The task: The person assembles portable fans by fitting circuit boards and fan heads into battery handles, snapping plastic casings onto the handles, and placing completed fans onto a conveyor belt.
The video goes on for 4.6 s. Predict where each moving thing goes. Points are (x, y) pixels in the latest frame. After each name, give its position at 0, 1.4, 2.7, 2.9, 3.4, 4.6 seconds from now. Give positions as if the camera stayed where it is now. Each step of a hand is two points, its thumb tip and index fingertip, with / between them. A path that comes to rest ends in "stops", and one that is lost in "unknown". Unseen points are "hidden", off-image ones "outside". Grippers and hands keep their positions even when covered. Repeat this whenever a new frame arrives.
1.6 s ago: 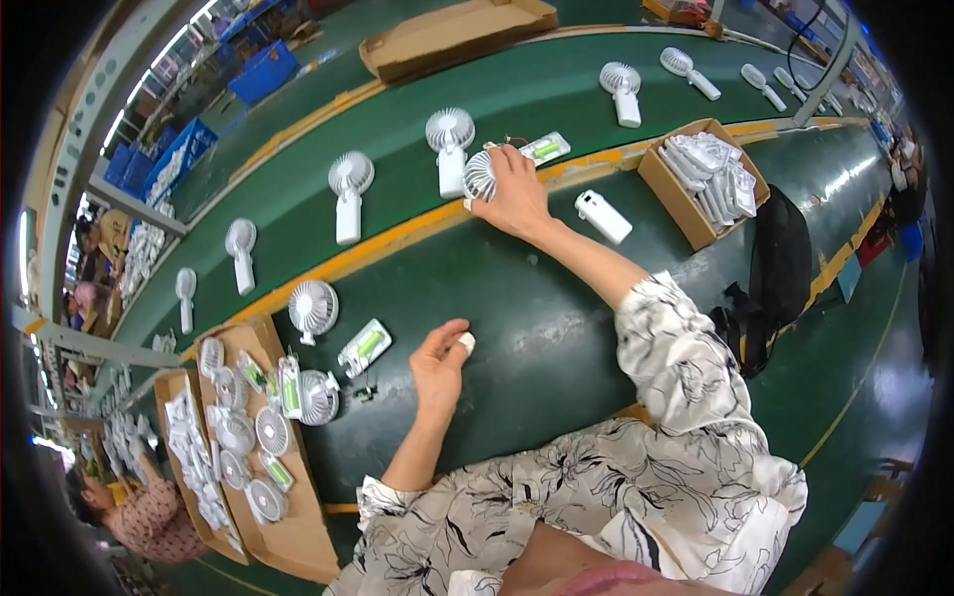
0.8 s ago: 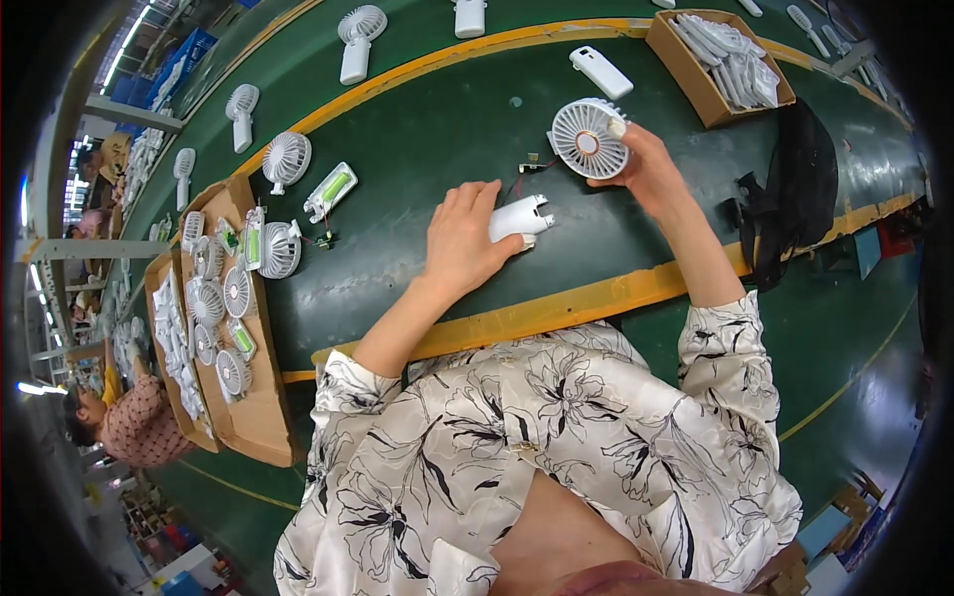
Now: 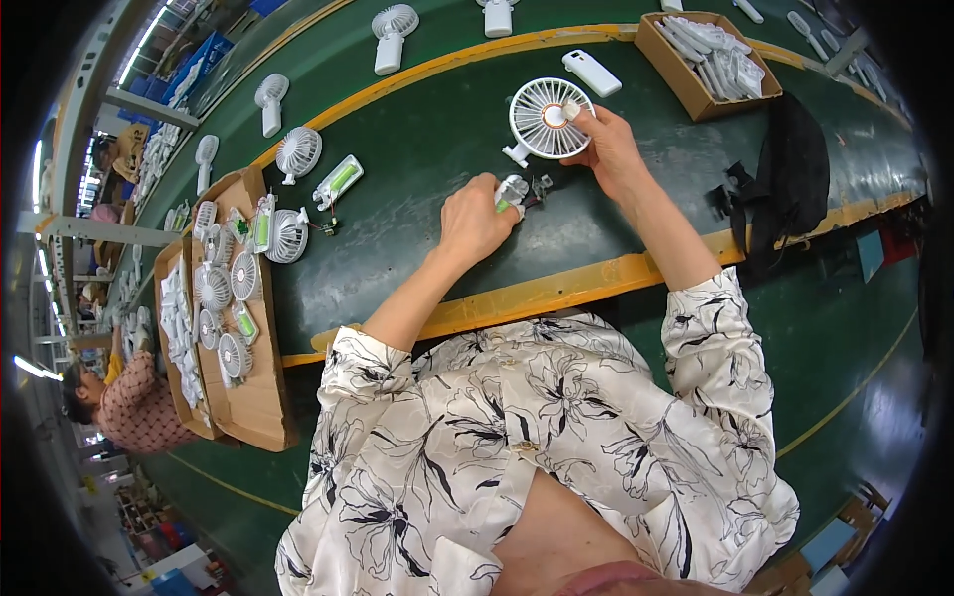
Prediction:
round white fan head: (550, 118) (404, 183) (456, 171) (461, 169) (464, 164) (465, 162)
white handle with green battery and circuit board: (508, 195) (423, 279) (470, 274) (482, 265) (484, 248) (493, 247)
left hand: (507, 212)/(493, 190) (418, 228)/(436, 234) (456, 218)/(479, 217) (464, 213)/(484, 214) (460, 200)/(486, 199) (466, 199)/(488, 206)
right hand: (571, 109)/(562, 109) (454, 232)/(442, 219) (493, 257)/(490, 252) (496, 241)/(495, 237) (503, 207)/(495, 198) (506, 217)/(497, 204)

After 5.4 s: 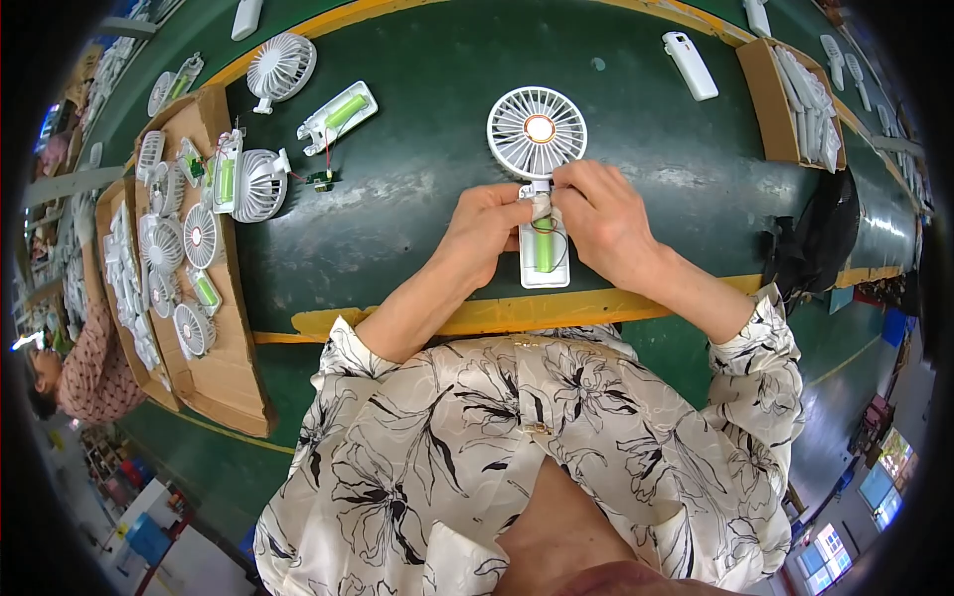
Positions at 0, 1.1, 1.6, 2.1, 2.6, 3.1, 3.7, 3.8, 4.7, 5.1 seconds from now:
round white fan head: (537, 133) (548, 112) (520, 76) (525, 80) (546, 93) (507, 90) (512, 103) stops
white handle with green battery and circuit board: (544, 246) (559, 229) (546, 185) (548, 189) (553, 209) (533, 191) (546, 202) (551, 207) (529, 206) (527, 202)
white plastic handle cover: (690, 66) (690, 66) (690, 66) (690, 66) (690, 66) (690, 66) (685, 71) (676, 84) (556, 200) (546, 194)
left hand: (541, 202)/(550, 201) (537, 184)/(552, 174) (523, 156)/(535, 136) (527, 160)/(538, 142) (533, 172)/(547, 157) (509, 162)/(523, 152) (527, 165)/(542, 167) (533, 168)/(544, 169) (514, 141)/(541, 157) (511, 137)/(542, 154)
right hand: (568, 213)/(569, 204) (574, 116)/(577, 82) (584, 174)/(585, 119) (595, 190)/(598, 143) (582, 225)/(565, 202) (612, 179)/(598, 138) (686, 91)/(702, 69) (677, 102)/(699, 70) (566, 239)/(580, 178) (553, 227)/(571, 183)

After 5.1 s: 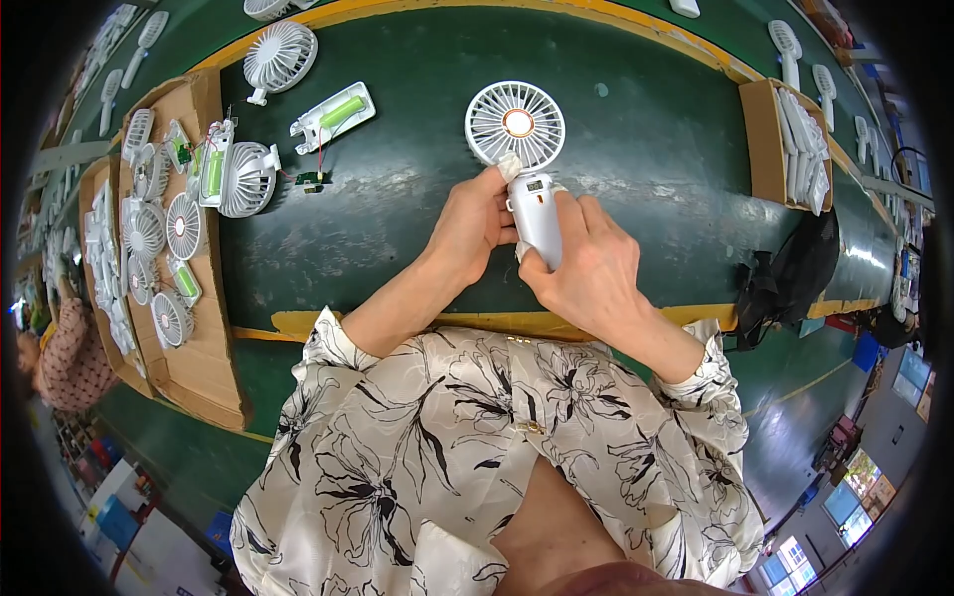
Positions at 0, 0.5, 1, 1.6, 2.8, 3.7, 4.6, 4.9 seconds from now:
round white fan head: (514, 127) (514, 124) (507, 108) (510, 112) outside outside hidden hidden
white handle with green battery and circuit board: (519, 231) (531, 229) (551, 222) (550, 224) hidden outside hidden hidden
white plastic handle cover: (537, 221) (537, 222) (553, 217) (553, 218) hidden outside hidden hidden
round white fan head: (268, 6) (268, 6) (268, 6) (268, 6) (268, 6) outside (631, 39) (588, 48)
white handle with green battery and circuit board: (235, 7) (235, 7) (235, 7) (235, 7) (235, 7) outside (570, 101) (534, 148)
left hand: (508, 158)/(536, 175) (530, 180)/(540, 185) (531, 176)/(541, 167) (539, 196)/(548, 178) (523, 187)/(529, 171) (530, 182)/(533, 169) (518, 84)/(550, 75) (519, 183)/(534, 163)
right hand: (539, 250)/(562, 210) (541, 249)/(557, 198) (530, 223)/(531, 206) (533, 222)/(529, 205) outside outside (580, 42)/(628, 50) (570, 53)/(608, 38)

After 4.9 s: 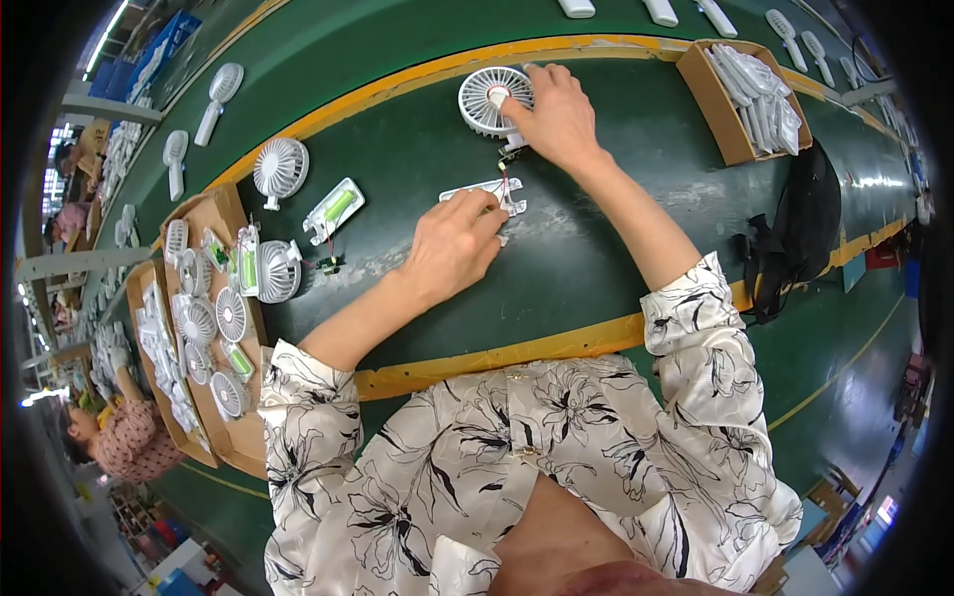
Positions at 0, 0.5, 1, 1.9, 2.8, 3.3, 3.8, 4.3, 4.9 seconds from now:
round white fan head: (495, 100) (497, 94) (507, 108) (514, 166) (484, 165) (523, 176) (498, 172) (484, 164) (484, 172)
white handle with green battery and circuit board: (486, 198) (502, 208) (518, 271) (498, 255) (485, 272) (493, 289) (494, 279) (501, 269) (509, 268)
left hand: (490, 231)/(496, 210) (505, 219)/(486, 196) (527, 251)/(538, 246) (516, 249)/(514, 221) (486, 215)/(502, 221) (508, 241)/(523, 245) (489, 219)/(514, 222) (488, 215)/(507, 212) (486, 215)/(511, 214)
right hand: (502, 104)/(533, 76) (505, 108)/(523, 79) (552, 110)/(509, 109) (540, 173)/(531, 156) (519, 227)/(512, 215) (513, 244)/(498, 238) (525, 262)/(519, 253) (525, 248)/(522, 246) (538, 220)/(527, 212)

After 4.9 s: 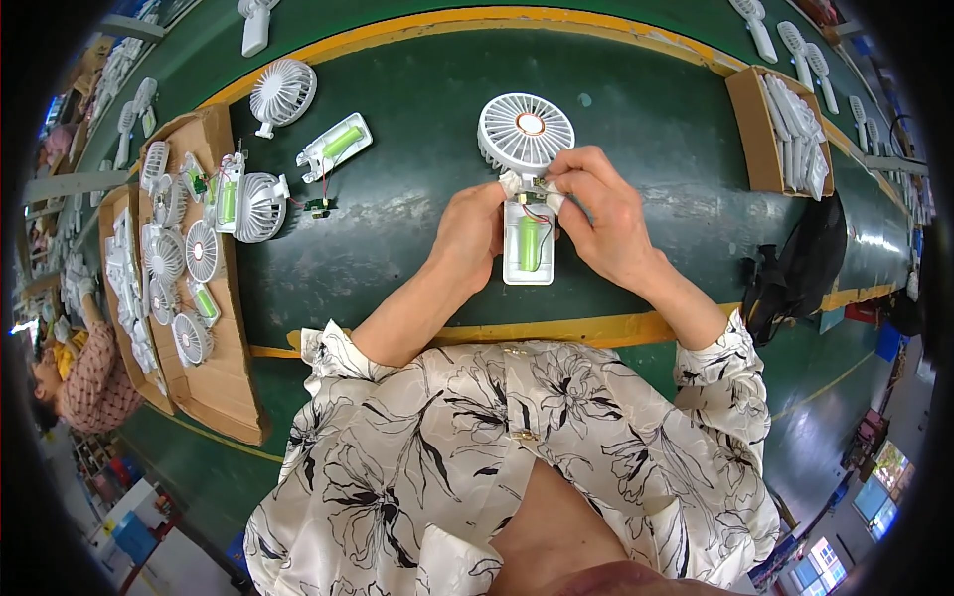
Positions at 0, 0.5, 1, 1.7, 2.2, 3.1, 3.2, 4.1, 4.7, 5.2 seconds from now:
round white fan head: (526, 134) (527, 134) (528, 135) (529, 140) (529, 142) (481, 120) (483, 126) (490, 135) (501, 134) (503, 139)
white handle with green battery and circuit board: (528, 243) (532, 243) (535, 244) (537, 246) (537, 249) (511, 218) (507, 223) (511, 233) (527, 232) (540, 248)
white plastic handle cover: hidden hidden hidden hidden hidden hidden hidden (807, 172) (604, 173) (559, 213)
left hand: (511, 180)/(536, 184) (512, 182)/(536, 187) (516, 184)/(535, 192) (535, 209)/(546, 203) (532, 207)/(543, 210) (501, 187)/(512, 173) (496, 190)/(507, 174) (499, 196)/(514, 191) (511, 197)/(526, 190) (519, 203)/(536, 195)
right hand: (568, 198)/(560, 187) (566, 201)/(558, 190) (563, 214)/(558, 197) (561, 228)/(558, 208) (558, 230)/(557, 214) (561, 247)/(536, 214) (554, 251)/(526, 221) (811, 171)/(816, 173) (620, 161)/(617, 131) (570, 239)/(573, 192)

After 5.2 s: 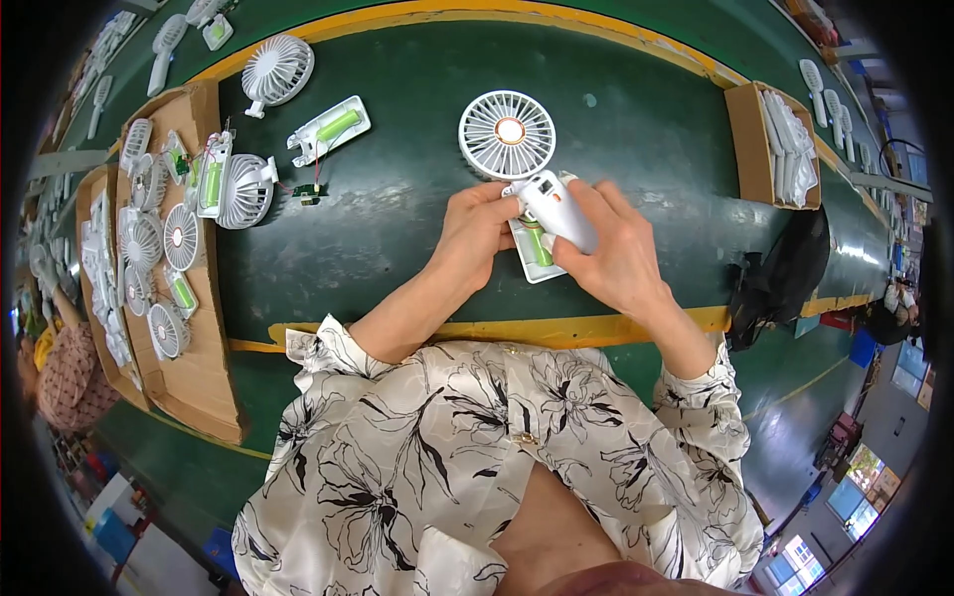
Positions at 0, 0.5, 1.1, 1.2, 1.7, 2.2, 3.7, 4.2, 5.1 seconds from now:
round white fan head: (505, 134) (512, 134) (514, 134) (513, 133) (479, 107) (489, 112) outside outside hidden
white handle with green battery and circuit board: (535, 246) (525, 233) (523, 231) (528, 230) (528, 211) (537, 220) outside outside hidden
white plastic handle cover: (558, 212) (546, 224) (535, 220) (535, 223) (530, 208) (538, 216) outside outside hidden
round white fan head: (206, 9) (206, 9) (206, 9) (206, 9) (206, 9) (206, 9) (206, 9) outside (555, 116)
white handle with green battery and circuit board: (218, 31) (218, 31) (218, 31) (218, 31) (218, 31) (218, 31) outside (483, 85) (501, 222)
left hand: (519, 200)/(536, 193) (508, 173)/(534, 187) (511, 175)/(532, 187) (521, 180)/(536, 190) (512, 169)/(525, 162) (525, 182)/(538, 166) (527, 174)/(524, 168) (438, 109)/(480, 100) (500, 195)/(501, 180)
right hand: (570, 239)/(575, 192) (547, 246)/(565, 205) (536, 241)/(553, 204) (531, 241)/(553, 203) (541, 228)/(563, 201) (522, 229)/(521, 211) outside (494, 129)/(519, 61) (531, 135)/(533, 85)

